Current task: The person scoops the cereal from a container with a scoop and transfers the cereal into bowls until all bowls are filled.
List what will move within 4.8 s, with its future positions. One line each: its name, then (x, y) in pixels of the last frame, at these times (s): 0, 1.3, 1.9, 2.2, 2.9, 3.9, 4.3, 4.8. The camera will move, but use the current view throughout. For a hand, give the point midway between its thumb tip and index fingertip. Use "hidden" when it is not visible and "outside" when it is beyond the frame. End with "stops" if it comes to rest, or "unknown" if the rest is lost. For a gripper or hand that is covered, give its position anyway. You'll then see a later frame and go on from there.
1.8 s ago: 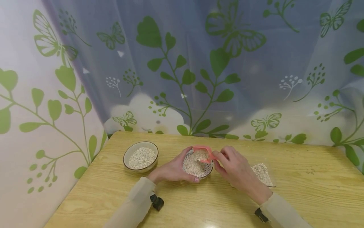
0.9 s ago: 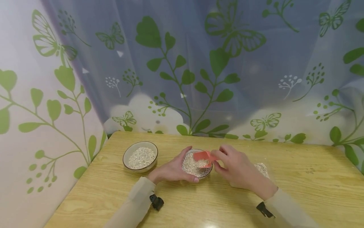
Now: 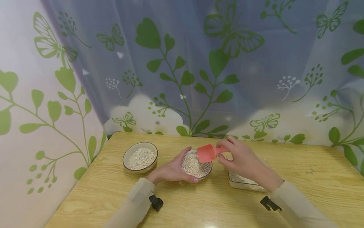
pink plastic scoop: (212, 153) (265, 164) (269, 167) (270, 171) (251, 171) (252, 168) (261, 165) (270, 156)
left hand: (193, 159) (239, 162) stops
right hand: (217, 151) (268, 161) (271, 163) (272, 166) (253, 167) (256, 167) (267, 165) (276, 160)

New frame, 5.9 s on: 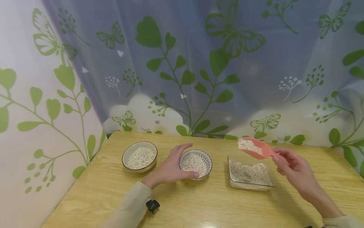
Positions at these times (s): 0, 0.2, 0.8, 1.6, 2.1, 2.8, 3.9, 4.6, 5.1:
pink plastic scoop: (262, 151) (259, 151) (246, 152) (220, 157) (208, 158) (208, 157) (235, 157) (266, 173) (256, 170)
right hand: (267, 154) (264, 154) (252, 154) (227, 158) (214, 159) (215, 161) (243, 157) (268, 168) (261, 166)

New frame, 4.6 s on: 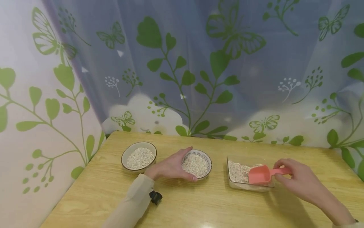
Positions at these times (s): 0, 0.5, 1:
pink plastic scoop: (266, 174) (255, 171) (252, 171)
right hand: (268, 169) (260, 166) (258, 161)

